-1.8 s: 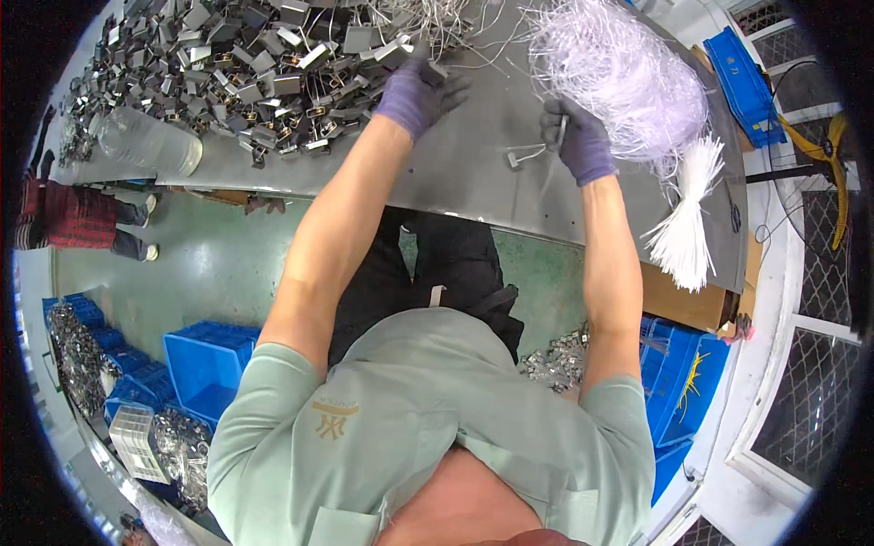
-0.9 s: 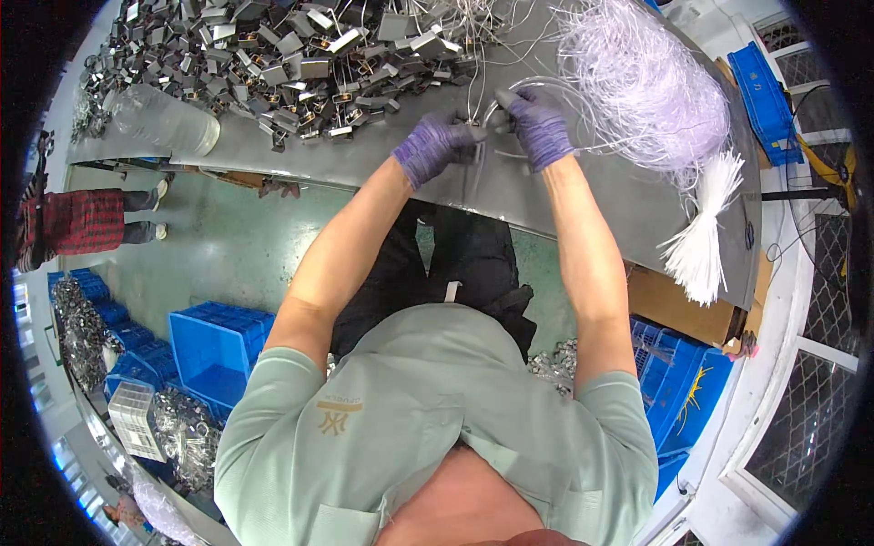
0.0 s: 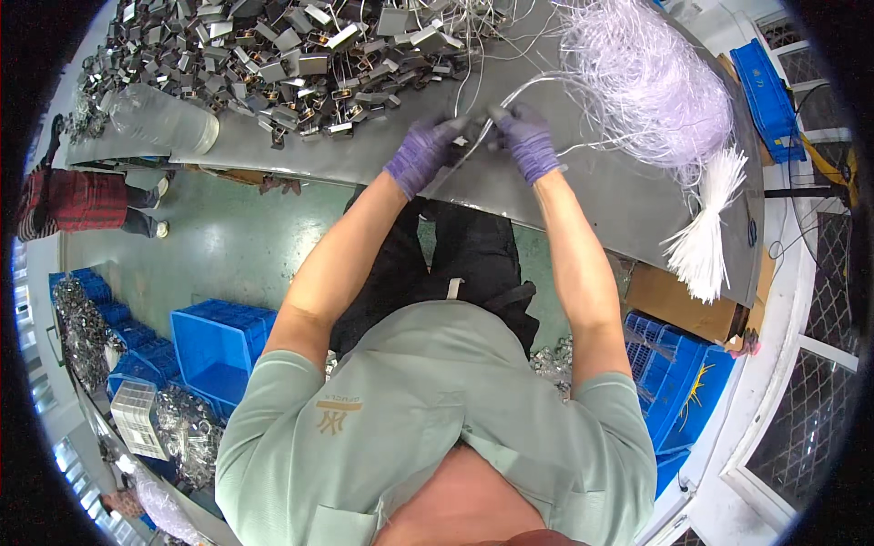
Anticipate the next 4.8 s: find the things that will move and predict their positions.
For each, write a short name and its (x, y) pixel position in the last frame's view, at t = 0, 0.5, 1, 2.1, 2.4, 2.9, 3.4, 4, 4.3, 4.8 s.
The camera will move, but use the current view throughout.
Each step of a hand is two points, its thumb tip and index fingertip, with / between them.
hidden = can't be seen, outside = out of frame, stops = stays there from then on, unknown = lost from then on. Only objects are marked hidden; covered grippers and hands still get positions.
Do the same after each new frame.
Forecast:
metal block with white wire: (463, 87) (433, 89) (413, 166) (398, 175) (387, 172) (427, 181) (416, 182) (465, 153) (500, 134) (509, 145)
metal block with white wire: hidden (481, 138) (536, 125) stops
clear plastic tube: (508, 98) (527, 93) (506, 67) (533, 65) (518, 85) (489, 140) (471, 174) (528, 120) (561, 99) (569, 109)
left hand: (465, 127)/(467, 122) (416, 125)/(410, 118) (344, 276)/(339, 289) (301, 302)/(296, 317) (344, 269)/(339, 284) (392, 249)/(385, 260) (378, 236)/(364, 261) (401, 216)/(389, 227) (428, 193)/(410, 216) (433, 126)/(450, 139)
right hand: (485, 110)/(487, 119) (506, 99)/(502, 102) (436, 101)/(435, 95) (506, 70)/(502, 71) (540, 65)/(528, 63) (571, 79)/(572, 87) (466, 139)/(470, 133) (482, 137)/(483, 144) (482, 138)/(491, 147) (471, 164)/(473, 167)

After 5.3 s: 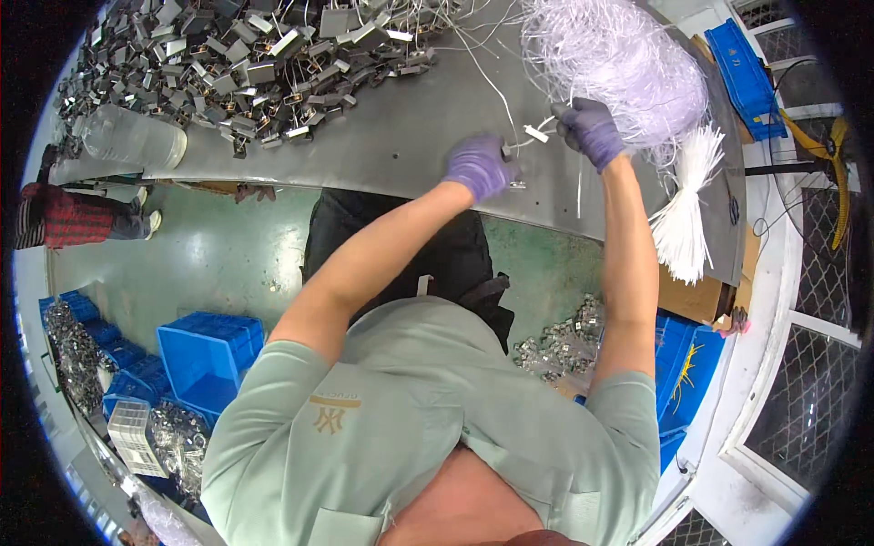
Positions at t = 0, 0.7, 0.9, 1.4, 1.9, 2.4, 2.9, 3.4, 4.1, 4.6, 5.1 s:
metal block with white wire: (544, 126) (520, 69) (520, 92) stops
metal block with white wire: (509, 123) (460, 120) (450, 116) (425, 132) (439, 161) (437, 164) (442, 154) (442, 144) (435, 132) (470, 114) (509, 84)
clear plastic tube: hidden hidden (484, 74) (470, 98) (555, 86) (544, 98) (514, 94) (506, 99) (478, 94) (501, 86) (530, 74)
left hand: (521, 164)/(503, 152) (466, 172)/(460, 167) (453, 173)/(449, 174) (372, 226)/(376, 233) (328, 277)/(318, 299) (317, 274)/(307, 296) (356, 249)/(350, 273) (384, 205)/(373, 224) (369, 142)/(400, 147) (418, 111)/(441, 118) (483, 96)/(479, 92)
right hand: (553, 108)/(561, 117) (488, 96)/(483, 94) (452, 135)/(460, 128) (465, 153)/(476, 146) (558, 83)/(550, 82) (550, 86)/(547, 88) (470, 116)/(465, 123) (449, 132)/(451, 134) (403, 159)/(412, 171) (436, 139)/(444, 148) (577, 137)/(574, 143)

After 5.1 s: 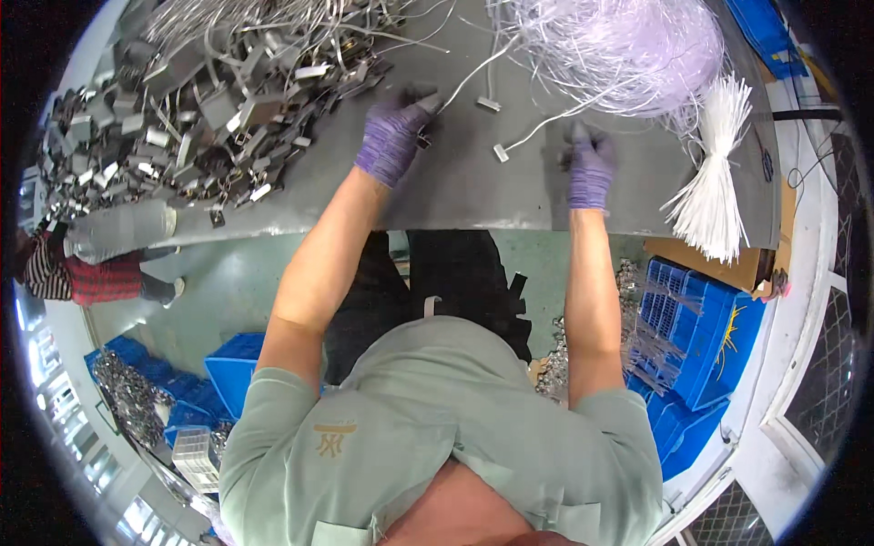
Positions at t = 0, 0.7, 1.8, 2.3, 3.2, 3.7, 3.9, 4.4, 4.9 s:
metal block with white wire: (530, 136) (494, 128) (452, 104) stops
metal block with white wire: (489, 82) (469, 96) (419, 125) stops
metal block with white wire: (467, 79) (469, 104) (428, 61) stops
metal block with white wire: hidden hidden hidden (378, 45) (349, 200) (333, 213) (333, 212) (365, 202) (415, 124)
clear plastic tube: hidden hidden hidden (559, 109) (423, 92) (415, 62) (421, 63) (427, 78) (441, 73)
left hand: (440, 102)/(437, 95) (464, 136)/(459, 119) (329, 63)/(357, 61) (358, 63)/(371, 55) (319, 321)/(323, 320) (298, 348)/(300, 351) (291, 348)/(293, 350) (316, 315)/(316, 314) (363, 178)/(369, 160)
right hand: (569, 119)/(568, 124) (481, 91)/(479, 90) (576, 97)/(572, 106) (570, 143)/(569, 134) (378, 154)/(373, 147) (401, 67)/(400, 60) (395, 77)/(393, 72) (383, 141)/(391, 132) (389, 153)/(408, 157)

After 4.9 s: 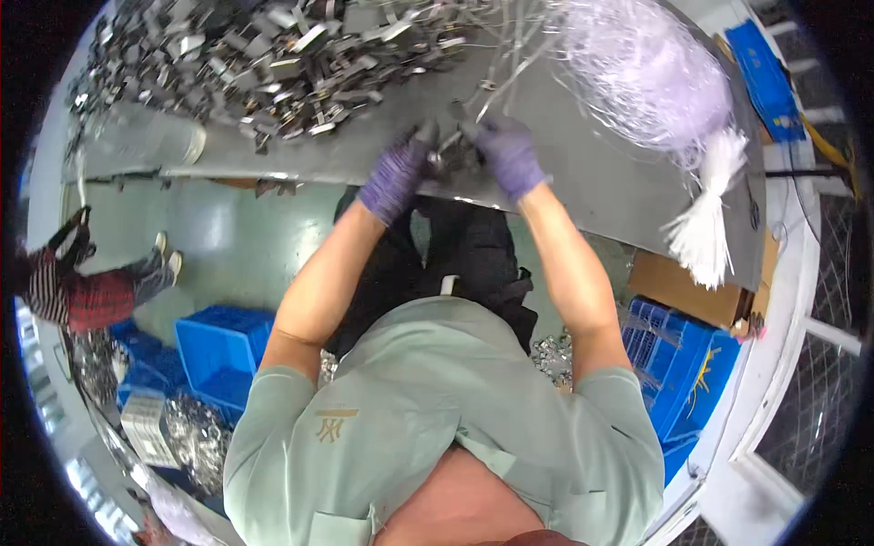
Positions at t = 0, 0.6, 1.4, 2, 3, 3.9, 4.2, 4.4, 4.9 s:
metal block with white wire: hidden (430, 58) (402, 130) (410, 141) (384, 158) (386, 183) (390, 184) (397, 180) (401, 200)
clear plastic tube: hidden hidden (573, 115) (584, 157) (594, 168) (535, 70) (537, 70) (501, 66) (522, 96)
left hand: (430, 138)/(431, 129) (418, 84)/(430, 83) (365, 237)/(370, 251) (387, 224)/(396, 234) (350, 256)/(353, 281) (308, 314)/(302, 330) (304, 312)/(300, 329) (319, 303)/(314, 322) (360, 257)/(354, 276)
right hand: (460, 122)/(469, 133) (634, 145)/(630, 152) (563, 157)/(564, 144) (614, 139)/(617, 110) (550, 196)/(555, 184) (491, 64)/(486, 60) (485, 74)/(480, 73) (470, 95)/(460, 96) (497, 103)/(501, 105)

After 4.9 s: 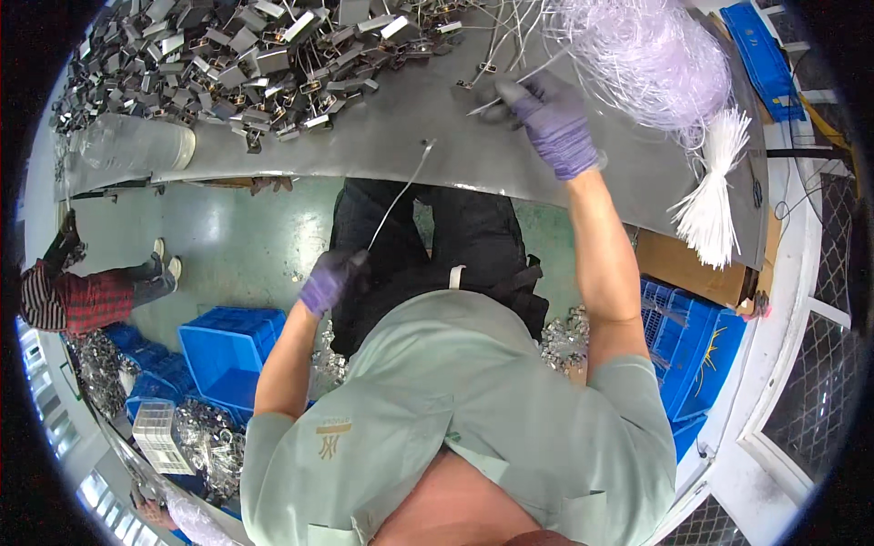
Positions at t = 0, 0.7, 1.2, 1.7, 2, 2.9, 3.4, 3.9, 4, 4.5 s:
metal block with white wire: (403, 191) (432, 151) (463, 136) (471, 125) (516, 93) (512, 103) stops
metal block with white wire: hidden hidden hidden hidden hidden (402, 68) (374, 181) (355, 167) (357, 165) (425, 146)
clear plastic tube: (526, 78) (515, 78) (523, 82) (517, 95) (545, 62) hidden hidden hidden hidden hidden
clear plastic tube: hidden hidden hidden hidden hidden (538, 81) (447, 36) (488, 29) (495, 29) (547, 37)
left hand: (364, 253)/(359, 272) (367, 221)/(363, 235) (403, 195)/(407, 200) (398, 118)/(421, 123) (389, 96)/(403, 88) (401, 96)/(406, 77) (327, 281)/(327, 285) (288, 306)/(290, 312) (287, 304)/(290, 309) (328, 269)/(327, 280)
right hand: (501, 86)/(504, 87) (469, 100)/(467, 107) (455, 133)/(455, 139) (424, 165)/(429, 170) (504, 94)/(506, 99) (546, 118)/(538, 113) (415, 77)/(408, 74) (473, 29)/(461, 28) (477, 32)/(466, 32) (567, 17)/(553, 16)

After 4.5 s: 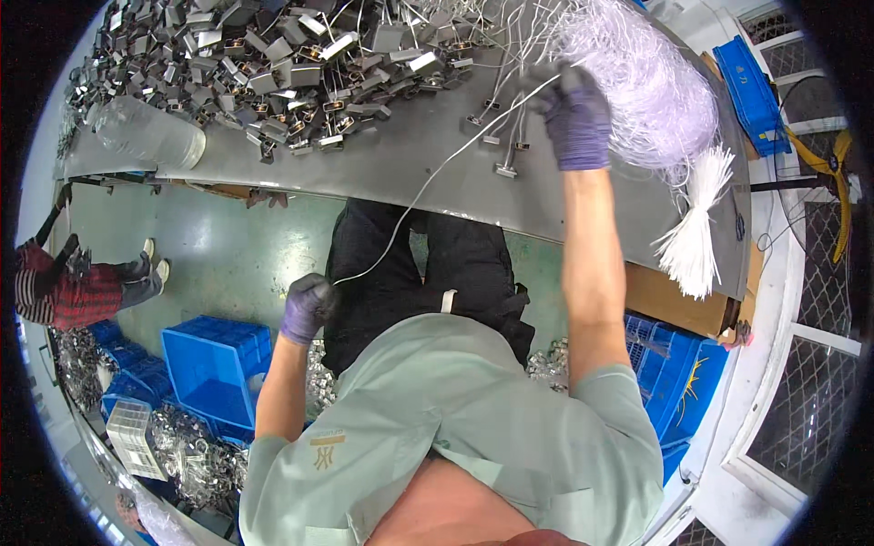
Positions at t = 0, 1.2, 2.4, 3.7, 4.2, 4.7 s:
metal block with white wire: (434, 175) (492, 172) (489, 139) (482, 123) hidden hidden
metal block with white wire: hidden hidden hidden (396, 55) (371, 80) (380, 166)
metal block with white wire: hidden hidden hidden (416, 84) (416, 84) (375, 198)
clear plastic tube: (549, 82) (552, 137) (527, 99) hidden hidden hidden
clear plastic tube: hidden hidden hidden (553, 94) (472, 74) (468, 75)
left hand: (326, 286)/(324, 296) (427, 220)/(425, 214) (430, 174)/(432, 180) (408, 93)/(416, 82) (372, 93)/(382, 81) (332, 235)/(329, 250)
right hand: (569, 64)/(556, 62) (501, 152)/(483, 156) (468, 146)/(468, 150) (547, 115)/(538, 123) (408, 128)/(400, 123) (405, 99)/(396, 98)

